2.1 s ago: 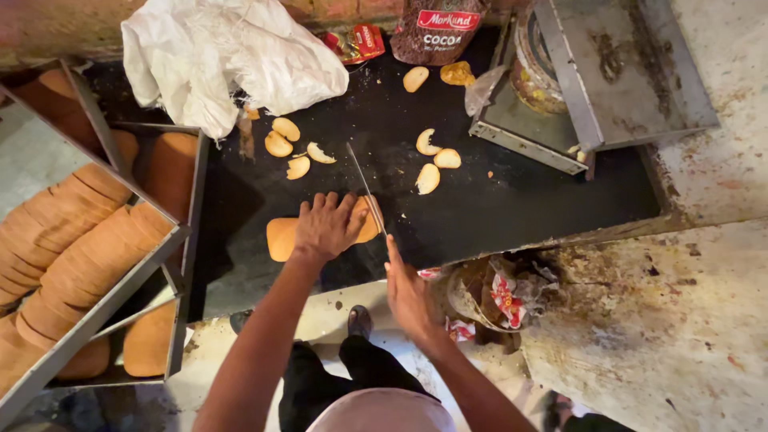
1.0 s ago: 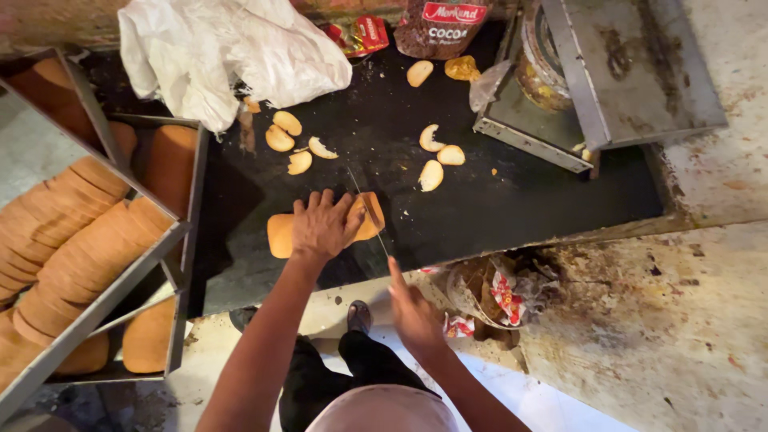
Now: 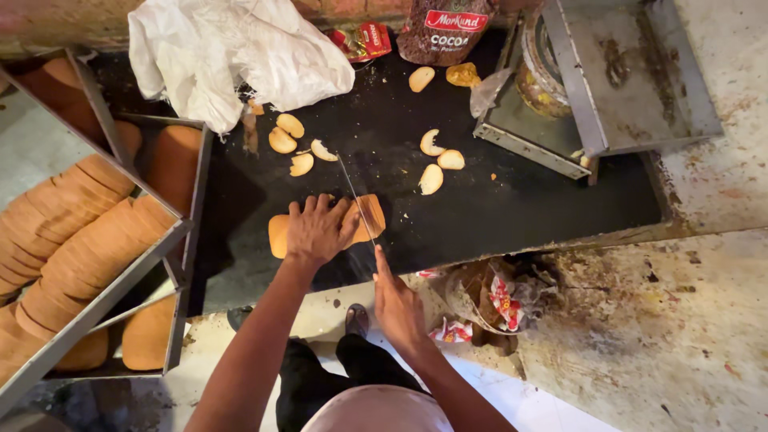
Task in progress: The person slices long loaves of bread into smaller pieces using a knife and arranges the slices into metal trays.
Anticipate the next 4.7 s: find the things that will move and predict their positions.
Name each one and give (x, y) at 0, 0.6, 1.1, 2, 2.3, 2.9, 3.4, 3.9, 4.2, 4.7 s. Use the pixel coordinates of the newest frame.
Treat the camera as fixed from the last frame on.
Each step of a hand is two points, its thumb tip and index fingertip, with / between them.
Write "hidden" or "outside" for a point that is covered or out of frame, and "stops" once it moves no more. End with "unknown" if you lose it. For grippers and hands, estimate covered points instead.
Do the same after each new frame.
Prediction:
long bread knife: (365, 223) (367, 228) (375, 254) (360, 226) (366, 243) (367, 226) (360, 227) (358, 228) (366, 242) (370, 230)
short bread loaf: (326, 227) (326, 227) (326, 229) (327, 229) (327, 229) (333, 228) (335, 229) (332, 230) (335, 233) (345, 226)
left hand: (355, 219)/(344, 202) (355, 219)/(343, 206) (355, 220)/(344, 202) (348, 223)/(337, 211) (350, 222)/(338, 210) (351, 221)/(338, 201) (349, 225)/(336, 207) (350, 226)/(335, 209) (353, 259)/(338, 210) (353, 225)/(338, 205)
right hand: (377, 278)/(382, 245) (381, 290)/(386, 256) (388, 309)/(388, 278) (372, 287)/(376, 253) (377, 301)/(378, 269) (375, 284)/(381, 249) (372, 291)/(377, 255) (370, 287)/(373, 252) (377, 296)/(381, 264) (384, 291)/(388, 256)

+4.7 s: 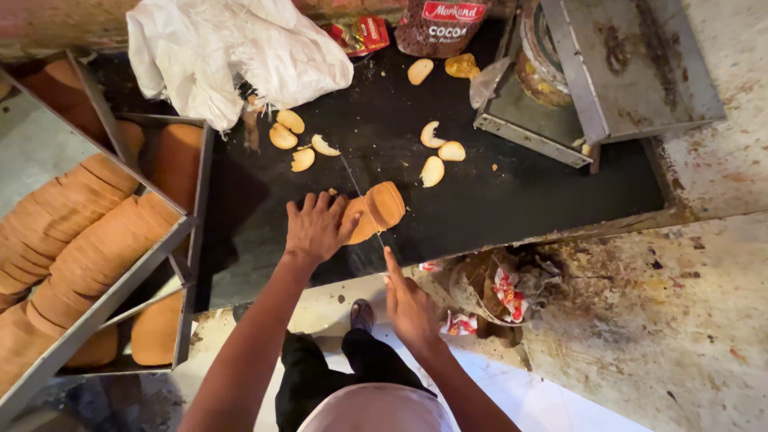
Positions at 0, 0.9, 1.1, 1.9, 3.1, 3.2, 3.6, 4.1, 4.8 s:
long bread knife: (373, 223) (378, 239) (367, 226) (362, 221) (359, 222) (358, 222) (358, 224) (360, 232) (357, 226)
right hand: (388, 283)/(392, 249) (393, 296)/(394, 261) (381, 278)/(383, 244) (372, 276)/(377, 241) (367, 280)/(374, 242) (365, 276)/(372, 239) (367, 282)/(372, 247) (370, 289)/(373, 256) (364, 283)/(369, 248)

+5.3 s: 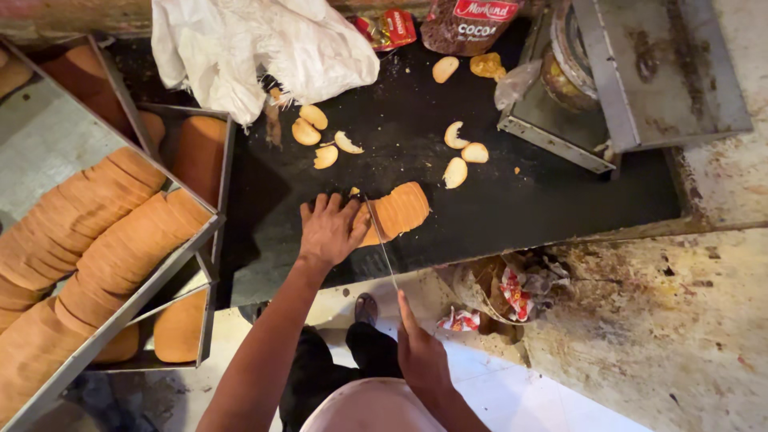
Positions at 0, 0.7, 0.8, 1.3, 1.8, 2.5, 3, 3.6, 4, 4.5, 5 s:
long bread knife: (390, 265) (374, 221) (374, 224) (383, 263) (379, 259) (362, 219) (365, 237) (363, 226) (361, 227) (371, 265) (366, 255)
left hand: (366, 220)/(356, 201) (366, 223)/(356, 204) (363, 222)/(355, 203) (363, 223)/(352, 207) (362, 223)/(350, 210) (356, 222)/(348, 210) (355, 220)/(348, 207) (355, 225)/(340, 207) (354, 225)/(342, 206) (353, 225)/(341, 208) (352, 232)/(339, 212)
right hand: (395, 319)/(402, 283) (382, 280)/(388, 246) (378, 282)/(385, 248) (389, 318)/(395, 283) (389, 323)/(393, 288) (369, 280)/(377, 245) (373, 299)/(377, 262) (366, 286)/(375, 252) (366, 288)/(374, 254) (377, 327)/(384, 290) (372, 313)/(377, 278)

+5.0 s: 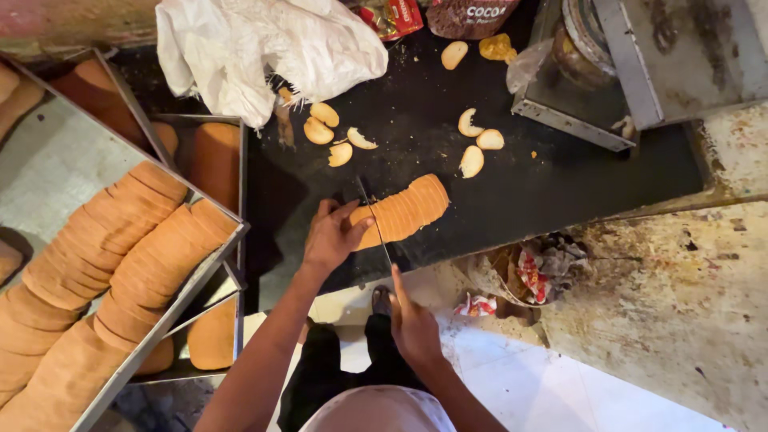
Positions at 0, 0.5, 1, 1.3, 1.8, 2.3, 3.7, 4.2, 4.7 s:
long bread knife: (385, 245) (373, 220) (374, 229) (379, 238) (369, 225) (369, 237) (358, 224) (360, 235) (353, 235)
left hand: (370, 223)/(356, 203) (364, 216)/(352, 202) (366, 220)/(353, 203) (362, 222)/(350, 202) (359, 222)/(348, 202) (359, 223)/(348, 203) (353, 225)/(344, 205) (347, 225)/(343, 208) (346, 224)/(343, 210)
right hand: (393, 302)/(398, 268) (380, 283)/(386, 247) (381, 287)/(385, 254) (386, 295)/(392, 262) (375, 285)/(382, 250) (376, 294)/(379, 259) (363, 285)/(370, 250) (364, 296)/(372, 261) (356, 294)/(364, 258)

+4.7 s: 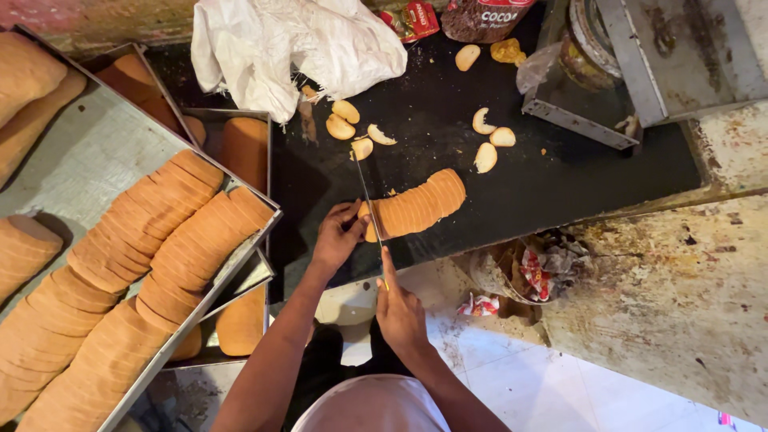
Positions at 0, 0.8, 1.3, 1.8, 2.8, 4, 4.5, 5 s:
long bread knife: (377, 226) (383, 255) (379, 240) (374, 225) (378, 249) (413, 70) stops
short bread loaf: (412, 208) (413, 211) (416, 210) (414, 209) (417, 208) (418, 196) (139, 136) (125, 158)
left hand: (367, 216)/(363, 204) (368, 218)/(364, 206) (367, 219)/(363, 203) (363, 217)/(364, 205) (363, 216)/(365, 207) (393, 230)/(387, 184) (125, 209)/(37, 156) (73, 220)/(16, 179)
right hand: (379, 283)/(387, 248) (386, 311)/(394, 273) (380, 297)/(390, 262) (374, 282)/(382, 248) (375, 300)/(383, 264) (430, 223)/(425, 166) (143, 164)/(83, 90) (124, 163)/(86, 115)

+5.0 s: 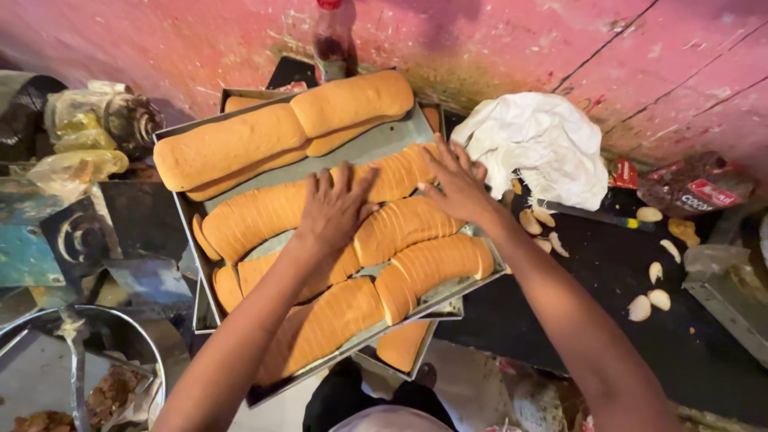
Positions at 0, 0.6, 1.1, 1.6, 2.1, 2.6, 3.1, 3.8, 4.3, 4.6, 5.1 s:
long bread knife: (596, 217) (596, 217) (596, 217) (596, 217) (596, 217) (596, 217) (583, 218) (719, 286) outside (604, 345) (576, 328)
long double bread loaf: (288, 124) (293, 131) (367, 250) (390, 222) stops
long double bread loaf: (300, 151) (300, 151) (300, 151) (305, 141) (380, 160) (599, 355) (600, 329) (600, 329) (601, 338) (608, 328) (612, 327)
handful of bread end pieces: (541, 232) (541, 232) (541, 232) (541, 232) (541, 232) (541, 232) (541, 232) (560, 234) (704, 289) stops
brown bread heel slice: (524, 254) (524, 254) (524, 254) (524, 254) (524, 254) (524, 254) (524, 254) (564, 246) (699, 268) stops
left hand: (375, 208)/(367, 165) (267, 176)/(251, 106) (334, 275)/(321, 220) (283, 182)/(257, 121) (318, 195)/(327, 150) (561, 376)/(589, 332) (715, 426)/(733, 369) (564, 273)/(563, 228) (572, 368)/(604, 320) (582, 350)/(594, 306) (593, 324)/(580, 298)
right hand: (419, 188)/(421, 147) (373, 124)/(337, 76) (418, 229)/(385, 179) unknown

